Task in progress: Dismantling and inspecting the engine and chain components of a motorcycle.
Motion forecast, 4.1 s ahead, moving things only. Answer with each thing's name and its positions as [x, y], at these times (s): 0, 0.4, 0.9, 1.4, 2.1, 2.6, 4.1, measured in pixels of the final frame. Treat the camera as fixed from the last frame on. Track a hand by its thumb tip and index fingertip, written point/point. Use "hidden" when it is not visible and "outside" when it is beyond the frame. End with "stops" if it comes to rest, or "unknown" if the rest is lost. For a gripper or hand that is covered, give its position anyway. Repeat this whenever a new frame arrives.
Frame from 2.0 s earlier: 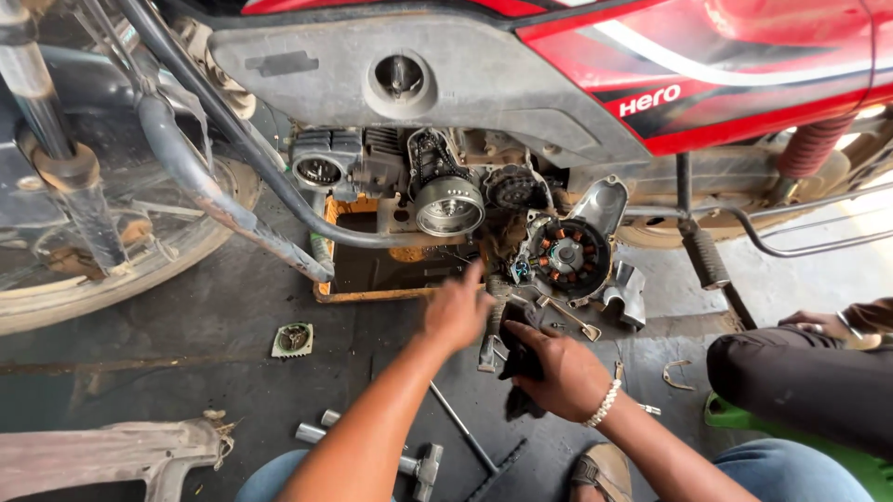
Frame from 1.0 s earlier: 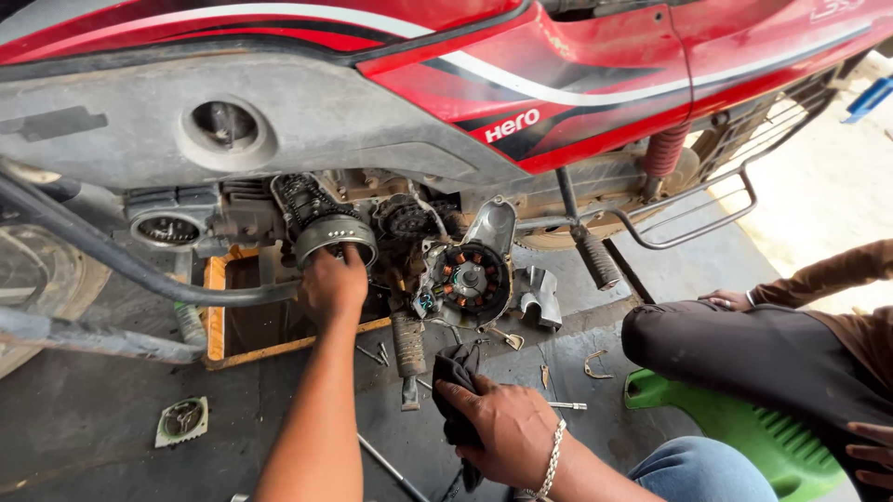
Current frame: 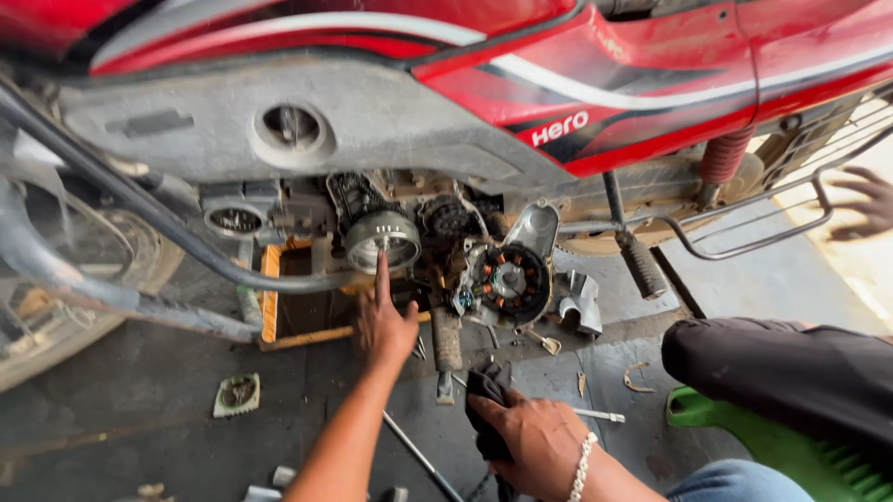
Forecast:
black cloth rag: [488, 411] [484, 405] [427, 376] [396, 344] [403, 327] [416, 375] [420, 339]
left hand: [414, 302]/[375, 250] [412, 301]/[377, 241] [413, 348]/[443, 350] [388, 348]/[385, 330] [380, 329]/[386, 319] [402, 346]/[436, 346] [330, 330]/[379, 325]
right hand: [498, 469]/[474, 397] [494, 468]/[472, 387] [435, 417]/[420, 343] [390, 385]/[397, 353] [523, 362]/[549, 259] [401, 433]/[386, 356] [407, 309]/[404, 294]

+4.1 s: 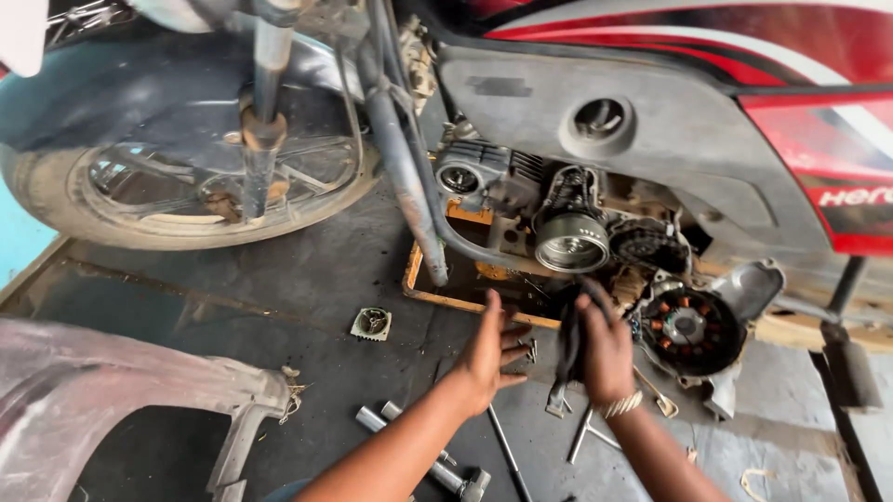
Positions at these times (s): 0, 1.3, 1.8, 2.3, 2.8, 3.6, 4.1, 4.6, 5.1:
black cloth rag: [575, 335] hidden hidden hidden [588, 312] [473, 335] [529, 343] [531, 294] [532, 278]
left hand: [492, 299]/[520, 308] [390, 168]/[441, 188] [386, 172]/[440, 184] [430, 219]/[441, 215] [493, 300]/[453, 294] [460, 297]/[461, 289] [508, 291]/[484, 265] [510, 335]/[496, 300] [495, 358]/[486, 325]

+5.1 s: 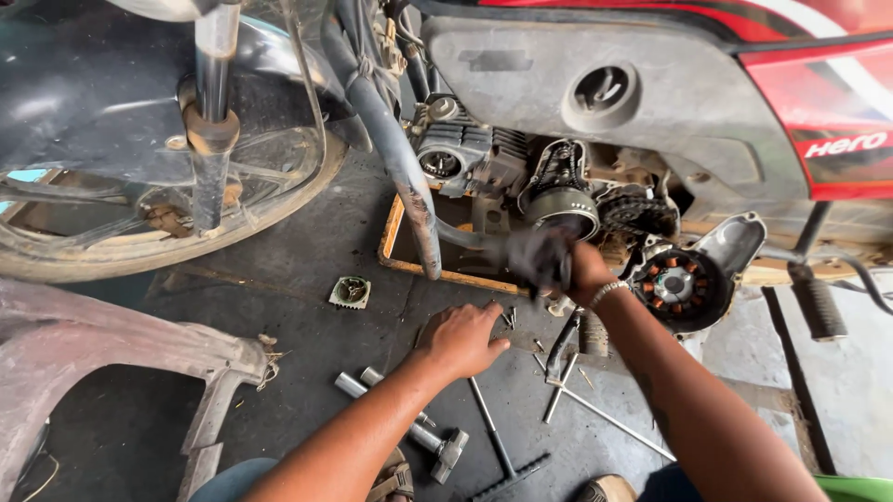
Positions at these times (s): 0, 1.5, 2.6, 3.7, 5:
black cloth rag: [539, 259] [542, 300] [518, 295] [526, 308] hidden
T-handle socket wrench with black grip: [486, 413] [486, 413] [486, 413] [486, 413] [496, 390]
left hand: [505, 344]/[494, 310] [488, 372]/[476, 347] [495, 263]/[517, 258] [525, 293]/[532, 274] [508, 344]/[515, 330]
right hand: [570, 240]/[548, 243] [545, 285]/[563, 235] [546, 291]/[552, 291] [538, 341]/[541, 303] [507, 412]/[512, 413]

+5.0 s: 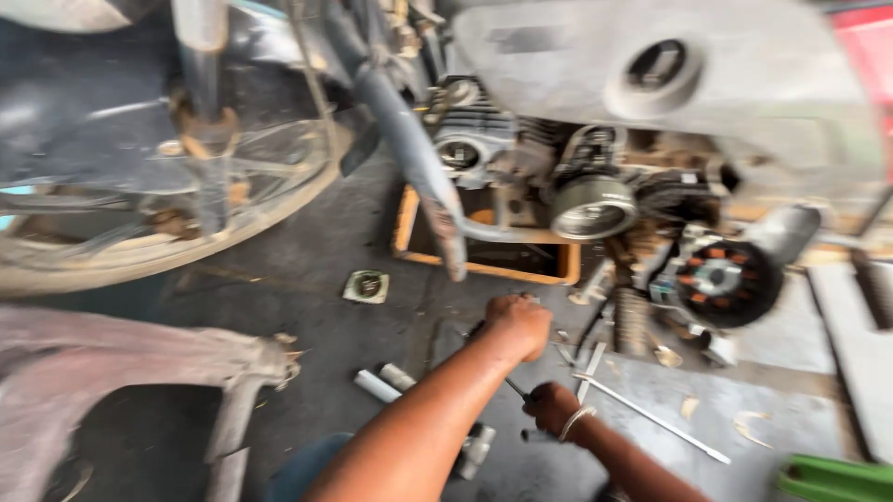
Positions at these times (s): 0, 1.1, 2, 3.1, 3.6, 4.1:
T-handle socket wrench with black grip: [513, 386] [627, 320] [631, 319] [616, 321] hidden hidden
left hand: [527, 344]/[533, 327] [627, 300]/[611, 268] [629, 286]/[621, 276] [615, 449]/[611, 439] unknown
right hand: [526, 408]/[531, 409] [620, 396]/[632, 359] [620, 393]/[616, 352] [636, 429]/[667, 461] unknown

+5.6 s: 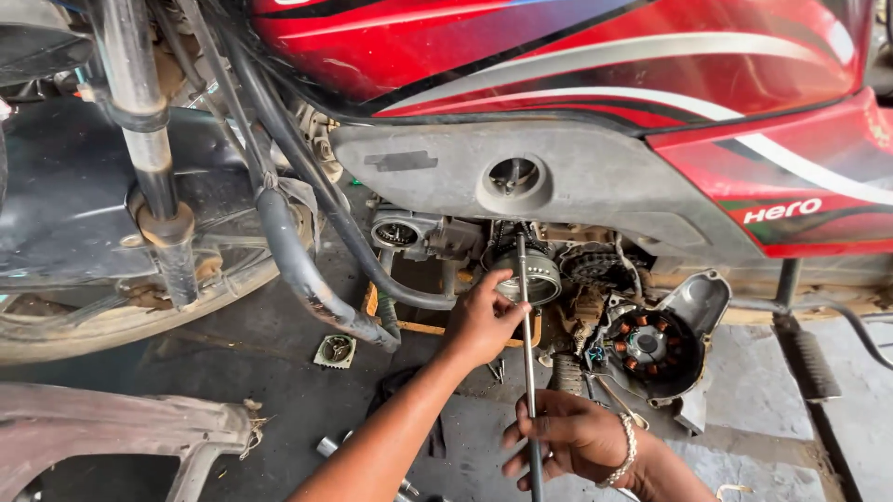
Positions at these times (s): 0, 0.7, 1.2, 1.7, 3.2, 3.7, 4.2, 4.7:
T-handle socket wrench with black grip: [529, 374] [535, 374] [522, 375] [530, 371] [520, 483] [455, 480] stops
left hand: [528, 308]/[508, 276] [528, 237]/[514, 238] [527, 231]/[520, 246] [512, 229]/[517, 241] [499, 311]/[483, 302] [491, 338]/[478, 332] [519, 374]/[513, 360] [579, 387]/[570, 363]
right hand: [516, 420]/[518, 417] [525, 429]/[532, 417] [522, 431]/[524, 412] [525, 431]/[529, 411] outside/[557, 501] outside/[511, 467] outside/[530, 475] [584, 414]/[585, 379]

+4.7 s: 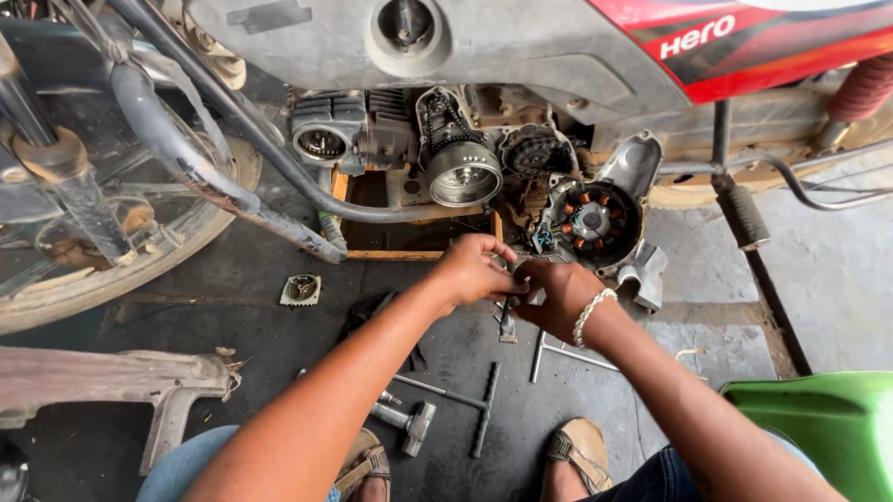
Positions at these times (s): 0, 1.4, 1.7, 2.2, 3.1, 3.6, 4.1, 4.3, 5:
small metal bolt: [511, 276] hidden [480, 376] stops
left hand: [518, 288]/[511, 267] [434, 328]/[437, 285] [439, 320]/[440, 284] [404, 308]/[401, 273] [426, 347]/[434, 304] [422, 389]/[427, 351] [363, 366]/[353, 339] [358, 335]/[351, 308] [318, 166]/[255, 137]
right hand: [519, 310]/[521, 278] [509, 383]/[524, 369] [459, 418]/[475, 402] outside/[490, 491] [739, 391]/[746, 381] [696, 369]/[702, 361] [604, 297]/[609, 293] [521, 335]/[529, 328] [501, 395]/[504, 395]

